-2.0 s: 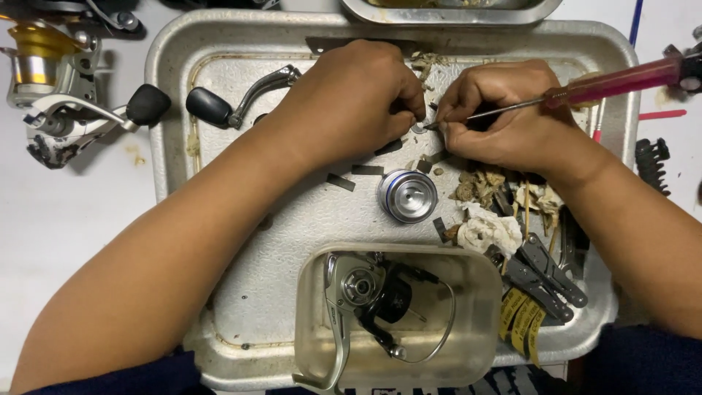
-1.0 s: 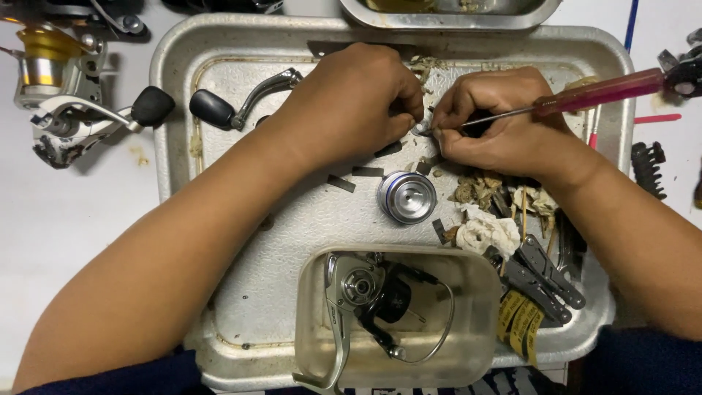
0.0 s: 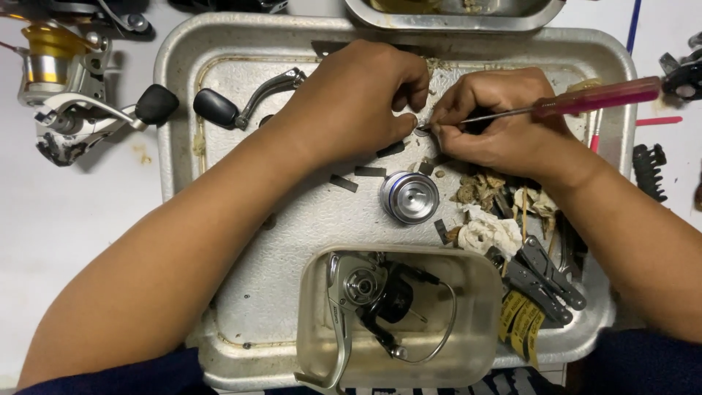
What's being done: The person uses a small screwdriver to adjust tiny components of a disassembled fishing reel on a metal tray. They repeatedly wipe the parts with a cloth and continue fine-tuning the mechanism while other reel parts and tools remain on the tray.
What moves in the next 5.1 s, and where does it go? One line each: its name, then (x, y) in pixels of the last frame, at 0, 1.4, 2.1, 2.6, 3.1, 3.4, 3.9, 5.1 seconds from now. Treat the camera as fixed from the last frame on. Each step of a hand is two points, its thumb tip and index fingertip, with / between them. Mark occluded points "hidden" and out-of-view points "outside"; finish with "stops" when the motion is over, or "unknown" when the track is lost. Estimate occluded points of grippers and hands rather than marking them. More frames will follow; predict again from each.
left hand: (400, 119)/(410, 112) (398, 118)/(410, 113) (398, 118)/(410, 113) (396, 119)/(408, 114) (396, 119)/(408, 114) (399, 120)/(409, 113) (406, 117)/(407, 114) (395, 119)/(411, 94)
right hand: (437, 123)/(457, 133) (437, 118)/(459, 128) (437, 128)/(463, 137) (438, 124)/(462, 136) (444, 116)/(461, 127) (442, 119)/(462, 131) (441, 115)/(463, 122) (447, 111)/(468, 120)

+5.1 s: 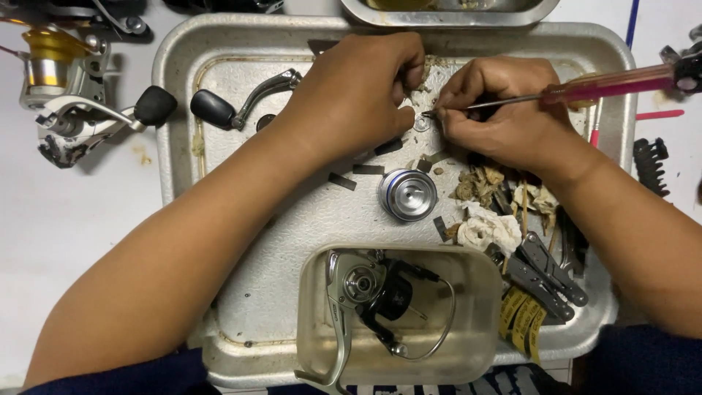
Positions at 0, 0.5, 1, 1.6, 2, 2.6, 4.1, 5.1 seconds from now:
red-handled screwdriver: (551, 95) (551, 95) (550, 98) (553, 94) (586, 59) (593, 78) (575, 129) hidden
small metal washer: (421, 124) (421, 124) (421, 124) (421, 124) (421, 124) hidden (515, 70) (484, 93)
stained crumpled tissue: (533, 196) (533, 196) (533, 196) (533, 196) (533, 196) (533, 196) (546, 169) (537, 149)
left hand: (392, 116)/(408, 90) (413, 117)/(420, 114) (410, 121)/(411, 126) (408, 121)/(407, 125) (411, 126)/(413, 122) (421, 132)/(418, 117) (510, 64)/(528, 35) (465, 95)/(493, 57)
right hand: (444, 107)/(466, 116) (444, 107)/(468, 117) (443, 108)/(465, 121) (447, 107)/(470, 118) (458, 86)/(476, 81) (539, 128)/(576, 67) (587, 200)/(597, 195) (513, 132)/(528, 101)

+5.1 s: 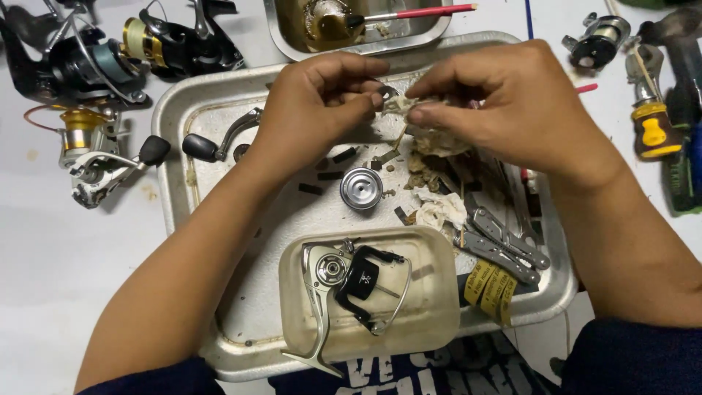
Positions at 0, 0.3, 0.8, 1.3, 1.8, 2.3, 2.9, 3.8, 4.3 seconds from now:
small metal washer: (386, 97) (396, 101) (393, 100) hidden hidden hidden hidden hidden (359, 66)
stained crumpled tissue: (430, 129) (420, 116) (414, 112) (417, 93) (376, 81) (374, 109) (376, 122) (391, 100) (395, 108)
left hand: (374, 101)/(388, 70) (396, 103)/(389, 42) (392, 87)/(375, 56) (385, 82)/(397, 58) (331, 45)/outside (700, 362)/outside (576, 239)/(617, 199) (363, 72)/(363, 22) (350, 60)/(351, 16)
right hand: (407, 120)/(412, 95) (399, 107)/(399, 77) (402, 98)/(403, 85) (405, 68)/(398, 60) (364, 35)/(366, 35) (334, 63)/(339, 60) (365, 78)/(366, 81) (384, 57)/(368, 50) (387, 68)/(367, 38)

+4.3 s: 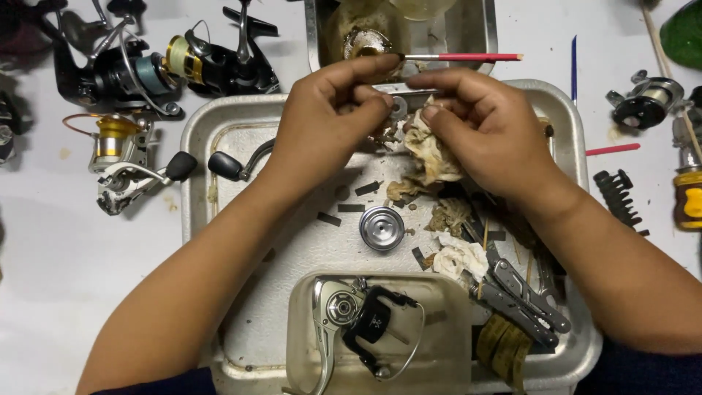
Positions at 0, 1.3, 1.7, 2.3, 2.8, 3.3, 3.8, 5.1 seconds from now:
small metal washer: (397, 108) (403, 124) (394, 135) (384, 149) (376, 159) hidden hidden (381, 159)
stained crumpled tissue: (428, 151) (449, 162) (435, 228) stops
clear-handled screwdriver with red collar: hidden hidden (442, 153) (472, 169) (502, 185) (496, 46) (508, 82) (488, 98)
left hand: (389, 103)/(396, 58) (392, 124)/(403, 100) (377, 128)/(389, 122) (375, 151)/(385, 155) (370, 145)/(387, 148) (379, 153)/(388, 149) (373, 163)/(382, 153) (367, 164)/(375, 153)
right hand: (425, 114)/(409, 82) (419, 121)/(411, 101) (433, 140)/(447, 137) (454, 167)/(446, 143) (469, 122)/(431, 124) (455, 76)/(435, 84) (402, 142)/(411, 134) (394, 153)/(402, 148)

